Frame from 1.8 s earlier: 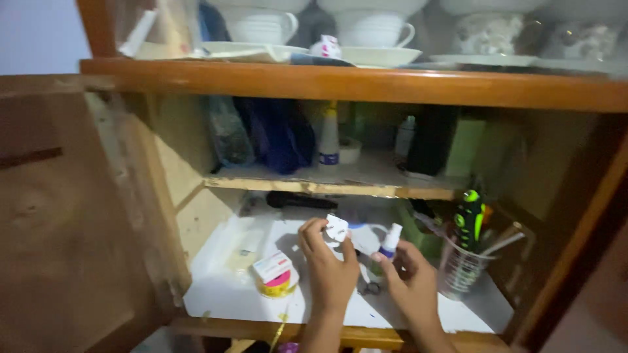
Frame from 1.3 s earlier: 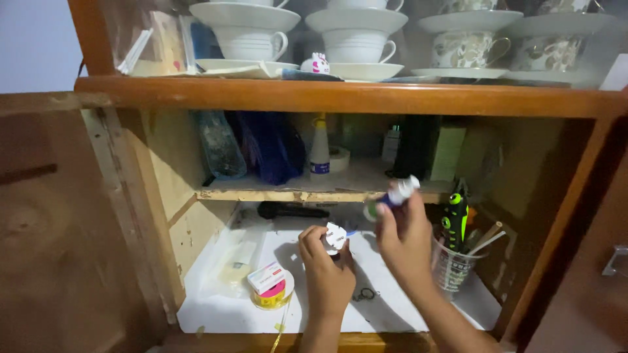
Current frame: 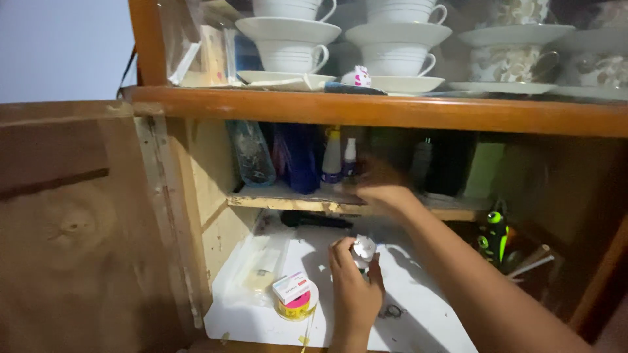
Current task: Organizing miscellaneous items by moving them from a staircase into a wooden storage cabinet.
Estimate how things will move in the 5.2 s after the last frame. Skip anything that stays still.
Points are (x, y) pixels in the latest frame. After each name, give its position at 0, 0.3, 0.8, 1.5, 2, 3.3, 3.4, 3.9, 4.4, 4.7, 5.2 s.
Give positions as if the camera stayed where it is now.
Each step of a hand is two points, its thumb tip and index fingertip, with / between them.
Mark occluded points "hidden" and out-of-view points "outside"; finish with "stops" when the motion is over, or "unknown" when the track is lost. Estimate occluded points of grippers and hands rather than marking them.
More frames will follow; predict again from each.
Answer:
white plug adapter: (363, 250) (360, 247) (383, 257) (392, 174) hidden (399, 160) (399, 160) hidden hidden hidden hidden
left hand: (375, 258)/(354, 239) (369, 253)/(350, 233) (366, 255)/(368, 238) (369, 259)/(368, 245) (371, 260)/(374, 245) (372, 259)/(375, 246) (372, 264)/(375, 250) (334, 264)/(335, 250) unknown
right hand: (341, 189)/(349, 167) (386, 251)/(386, 236) (382, 274)/(387, 244) (381, 184)/(392, 167) (385, 162)/(387, 155) (401, 189)/(407, 189) (404, 209)/(415, 201) (347, 249)/(328, 239) unknown

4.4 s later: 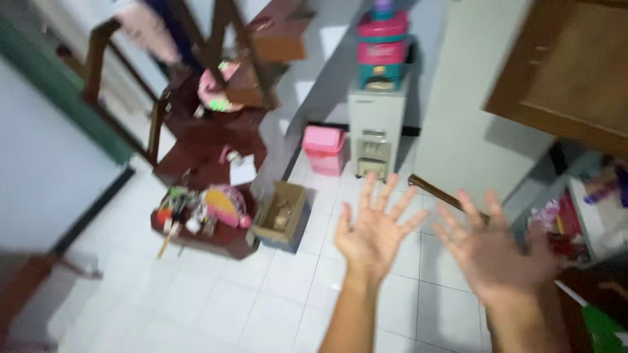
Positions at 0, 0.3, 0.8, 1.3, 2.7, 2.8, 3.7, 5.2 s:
thin black tape roll: hidden hidden hidden (115, 156) (172, 189) (169, 190) (168, 184) (163, 194)
wide white tape roll: hidden hidden hidden hidden hidden hidden (177, 186) (177, 201)
wide off-white tape roll: hidden hidden (204, 191) (204, 191) (204, 191) (204, 191) (204, 191) (187, 192)
left hand: (341, 200)/(374, 171) (132, 249)/(165, 215) (27, 240)/(44, 227) (81, 201)/(101, 197) (168, 192)/(171, 191) (166, 192)/(170, 191) (163, 180)/(166, 181) (171, 203)/(173, 200)
right hand: (534, 217)/(478, 186) (280, 198)/(272, 187) (126, 182)/(118, 183) (150, 160)/(134, 161) (175, 203)/(173, 200) (179, 205)/(178, 202) (177, 183)/(183, 184) (182, 186)/(187, 183)

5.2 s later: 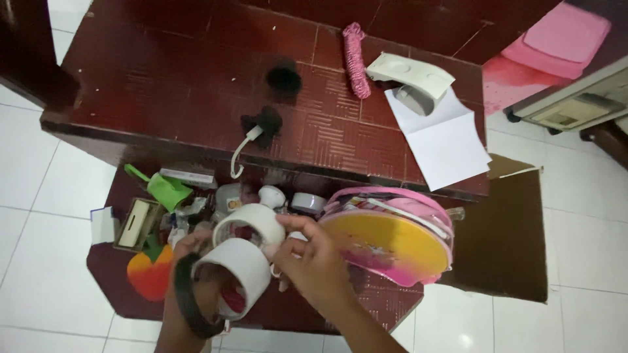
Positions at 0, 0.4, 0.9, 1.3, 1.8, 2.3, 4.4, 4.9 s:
thin black tape roll: (196, 296) (158, 319) (123, 322) hidden hidden hidden hidden hidden
wide white tape roll: (234, 277) (200, 295) (199, 301) hidden hidden hidden hidden hidden
wide off-white tape roll: (249, 228) (226, 245) (237, 238) hidden hidden hidden hidden hidden
clear tape roll: (308, 204) (300, 203) (285, 200) hidden hidden hidden hidden hidden
left hand: (217, 295)/(218, 276) (173, 323)/(178, 303) (96, 199)/(112, 170) unknown
right hand: (280, 246)/(279, 221) (305, 213)/(304, 207) (305, 215)/(294, 208) unknown

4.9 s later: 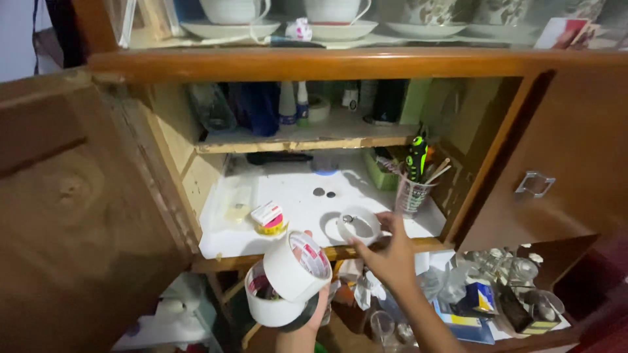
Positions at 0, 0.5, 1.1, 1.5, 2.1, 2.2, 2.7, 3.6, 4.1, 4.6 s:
thin black tape roll: (299, 314) (295, 333) (297, 325) (295, 318) (281, 272) (286, 268) (270, 261) (290, 261) (286, 254) (283, 243)
wide white tape roll: (273, 296) (265, 317) (282, 303) (291, 291) (294, 243) (300, 242) (285, 240) (312, 233) (326, 201) (321, 203)
wide off-white tape roll: (297, 266) (290, 282) (300, 268) (316, 258) (305, 226) (316, 225) (326, 218) (321, 205) stops
clear tape roll: (359, 226) (328, 217) (314, 224) (314, 224) (353, 205) (356, 203) (370, 195) stops
metal key ring: (347, 219) (348, 219) (348, 219) (348, 219) (380, 214) (386, 213) stops
left hand: (295, 253)/(300, 236) (285, 266)/(287, 246) (277, 274)/(289, 252) (295, 270)/(305, 255) (300, 220)/(297, 211) (295, 223)/(291, 214) (276, 236)/(277, 234) (296, 239)/(293, 237) (281, 226)/(285, 222) (272, 226)/(276, 225)
right hand: (353, 238)/(379, 216) (324, 233)/(344, 206) (334, 264)/(339, 215) (335, 229)/(337, 195) (353, 223)/(355, 191) (346, 238)/(332, 197) (322, 245)/(335, 199) (333, 256)/(326, 188) (319, 224)/(329, 177) (316, 226)/(327, 176)

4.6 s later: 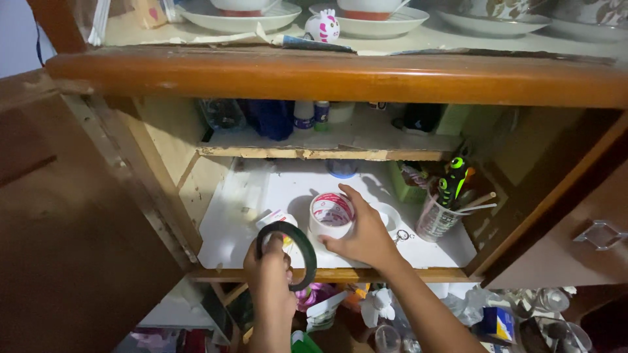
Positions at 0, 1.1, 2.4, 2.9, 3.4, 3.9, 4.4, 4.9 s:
thin black tape roll: (286, 256) (279, 259) (281, 259) (282, 260) (283, 262) (285, 265) (312, 227) (307, 184)
wide white tape roll: (332, 216) (328, 217) (332, 225) (326, 211) (325, 210) (338, 210) (370, 165) (389, 122)
wide off-white tape roll: (325, 241) (325, 241) (328, 245) (323, 230) (323, 229) (333, 231) (363, 192) (377, 151)
clear tape roll: (388, 218) (330, 202) (335, 205) (329, 190) (328, 189) (342, 189) (379, 134) (402, 91)
left hand: (276, 237)/(280, 235) (267, 245)/(262, 242) (270, 241)/(270, 248) unknown
right hand: (324, 241)/(341, 185) (348, 226)/(343, 215) (316, 256)/(363, 196) (309, 240)/(357, 190) (309, 240)/(337, 200) (319, 238)/(341, 201) (351, 201)/(377, 161) (369, 157)/(394, 133)

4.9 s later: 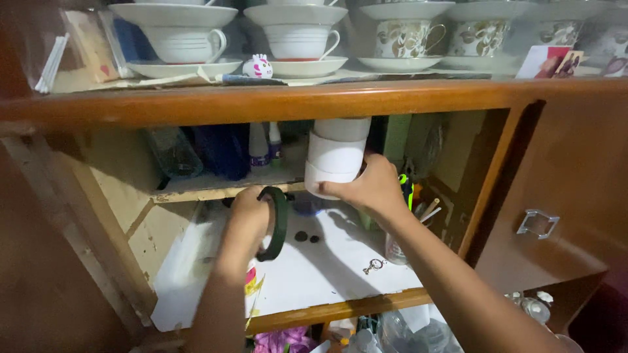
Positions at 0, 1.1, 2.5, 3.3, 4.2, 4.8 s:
thin black tape roll: (272, 224) (275, 205) hidden hidden hidden (304, 141)
wide white tape roll: (336, 155) (314, 135) stops
wide off-white tape roll: (330, 181) (315, 160) stops
clear tape roll: (341, 128) (313, 115) stops
yellow measuring tape coil with small white box: (251, 280) (251, 280) (251, 280) hidden (200, 311) (247, 285)
left hand: (268, 190)/(278, 184) (251, 197)/(268, 198) (319, 171)/(318, 154) (231, 228)/(247, 201) (218, 315)/(193, 278) unknown
right hand: (323, 188)/(344, 166) (333, 159)/(348, 145) (363, 79)/(361, 79) (367, 186)/(338, 185) (222, 312)/(214, 266) (246, 292)/(247, 244)

